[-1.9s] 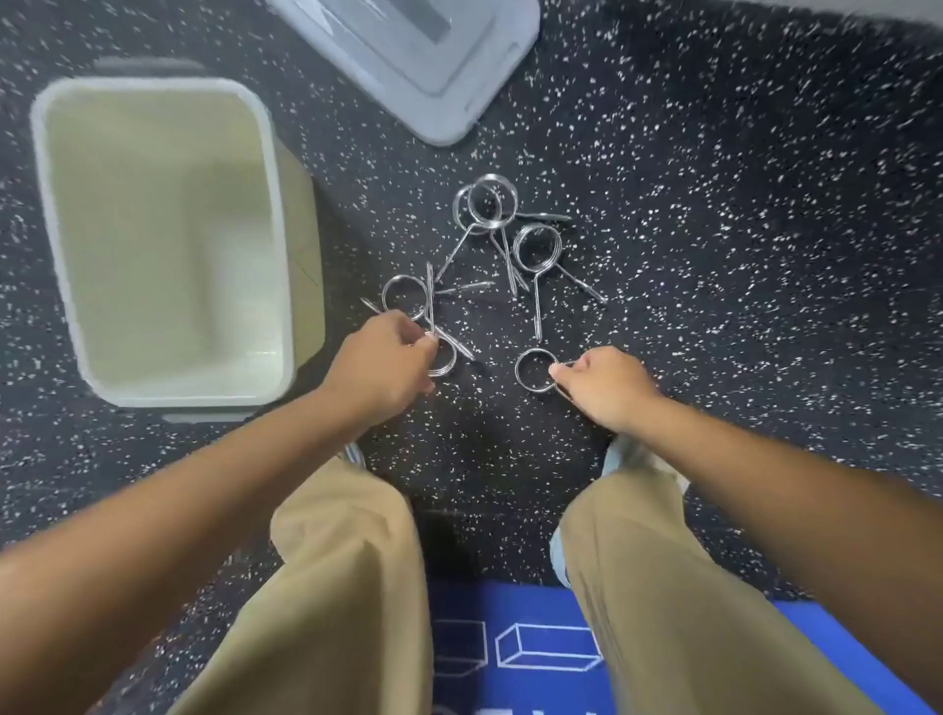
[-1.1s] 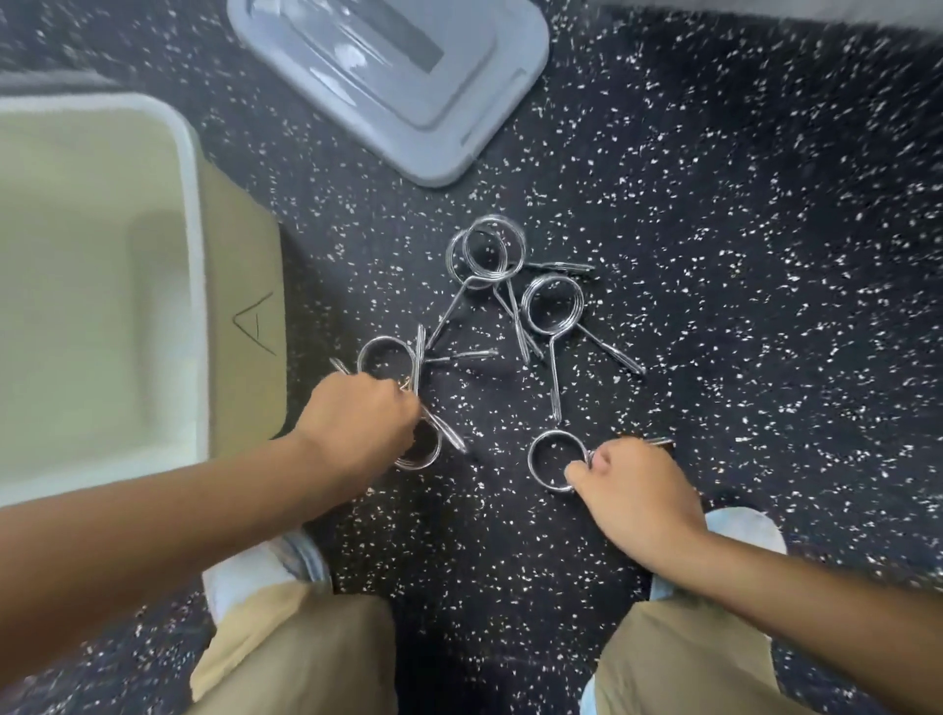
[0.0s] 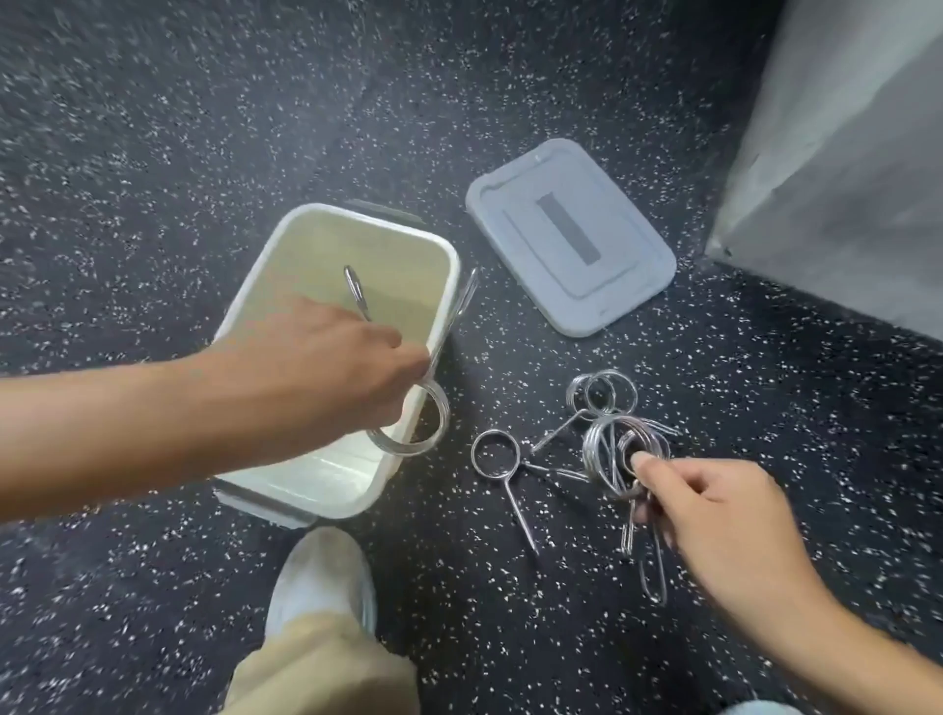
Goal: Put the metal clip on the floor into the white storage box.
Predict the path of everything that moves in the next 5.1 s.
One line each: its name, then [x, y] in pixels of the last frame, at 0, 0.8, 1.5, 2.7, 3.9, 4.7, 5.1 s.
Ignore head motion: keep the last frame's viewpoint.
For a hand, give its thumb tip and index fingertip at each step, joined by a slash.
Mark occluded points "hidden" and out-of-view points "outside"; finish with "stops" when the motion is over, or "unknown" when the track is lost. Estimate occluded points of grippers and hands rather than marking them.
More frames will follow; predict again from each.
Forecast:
metal spring clip: [411, 386] [349, 409] [324, 417] stops
metal spring clip: [634, 479] [552, 407] [348, 252] [359, 332] stops
metal spring clip: [601, 404] [601, 404] [601, 404] [601, 404] [597, 402] [632, 409] [651, 408]
left hand: [395, 381]/[374, 377] [304, 404]/[303, 424] [311, 406]/[318, 410] [339, 403]/[298, 403] [474, 431]/[495, 417] [476, 471]/[483, 463] [464, 486]/[467, 457]
right hand: [642, 450]/[652, 530] [550, 380]/[550, 446] [349, 233]/[355, 288] [339, 273]/[363, 292] [589, 407]/[601, 402] [623, 401]/[633, 425] [620, 411]/[640, 431]

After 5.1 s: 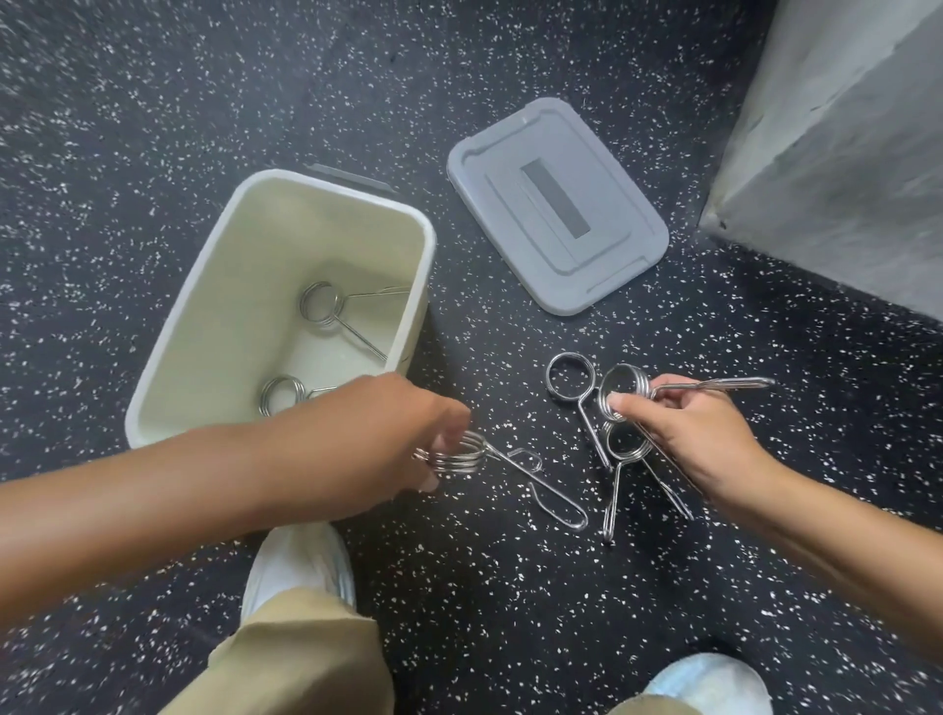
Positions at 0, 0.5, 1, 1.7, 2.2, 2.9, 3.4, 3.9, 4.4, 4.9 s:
metal spring clip: [479, 454] [349, 378] [263, 367] [296, 400] stops
metal spring clip: [641, 395] [585, 361] [544, 382] [501, 351] [289, 247] [319, 293] [331, 288] stops
left hand: [442, 480]/[445, 450] [292, 441]/[277, 396] [222, 404]/[181, 392] [236, 386]/[258, 403] [272, 406]/[248, 392] [281, 397]/[256, 378] [286, 386]/[242, 375] [382, 354]/[355, 349] [550, 390]/[523, 372] [546, 393]/[560, 376]
right hand: [608, 399]/[629, 418] [557, 351]/[600, 385] [525, 369]/[513, 421] [493, 338]/[487, 423] [307, 235]/[329, 282] [326, 281]/[332, 288] [298, 239]/[334, 275] [439, 234]/[513, 297] [635, 438]/[639, 432] [654, 472]/[636, 463]

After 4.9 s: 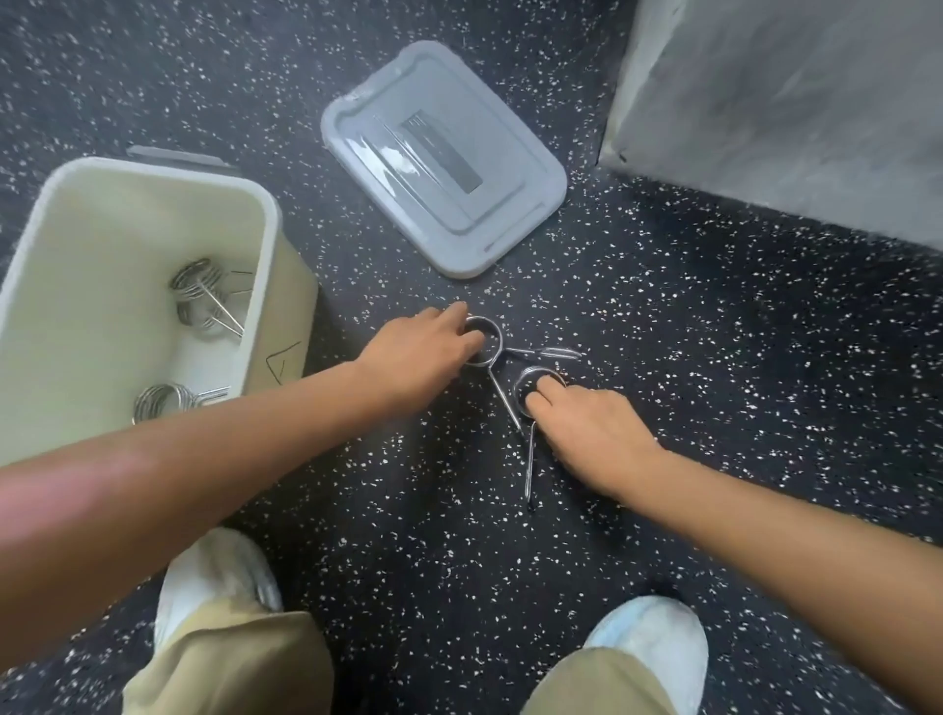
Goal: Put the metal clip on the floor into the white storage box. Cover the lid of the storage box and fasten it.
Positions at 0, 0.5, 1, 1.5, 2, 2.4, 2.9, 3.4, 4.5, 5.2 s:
metal spring clip: [492, 354] [498, 354] [458, 339] [220, 274] outside [110, 389] [135, 410] [88, 404] stops
metal spring clip: [542, 413] [563, 401] [601, 375] [563, 364] [451, 357] [375, 356] [219, 248] [83, 241] [160, 262] [160, 262]
left hand: [451, 362]/[465, 343] [460, 353]/[479, 343] [437, 333]/[430, 330] [188, 253]/[212, 224] outside/[2, 266] [57, 358]/[135, 350] [111, 391]/[140, 379] [98, 385]/[92, 376] [102, 368]/[101, 365] [139, 345]/[152, 337]
right hand: [571, 426]/[553, 421] [572, 410]/[563, 409] [566, 381]/[578, 396] [557, 363]/[547, 413] [447, 340]/[434, 398] [366, 326]/[370, 400] [209, 202]/[259, 326] [72, 206]/[120, 235] [190, 140]/[246, 194] [441, 153]/[472, 128]

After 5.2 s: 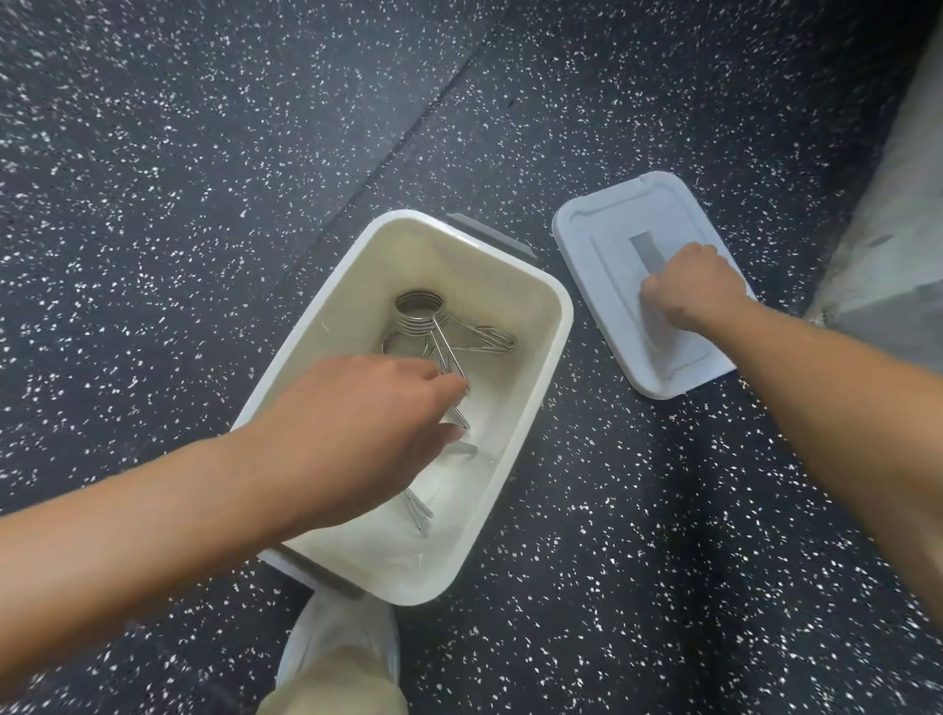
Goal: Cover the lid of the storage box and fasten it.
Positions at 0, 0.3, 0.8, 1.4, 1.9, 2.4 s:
gray plastic box lid: [656, 280] [679, 300] [706, 395] [424, 396] [403, 394] [405, 392]
left hand: [470, 423]/[453, 405] [456, 415]/[440, 397] [430, 417]/[422, 398] [318, 327]/[306, 290] [352, 565]/[382, 403] [327, 599]/[401, 436]
right hand: [668, 278]/[696, 262] [678, 294]/[707, 287] [715, 365]/[744, 423] [441, 362]/[456, 385] [435, 338]/[448, 381] [481, 269]/[512, 249]

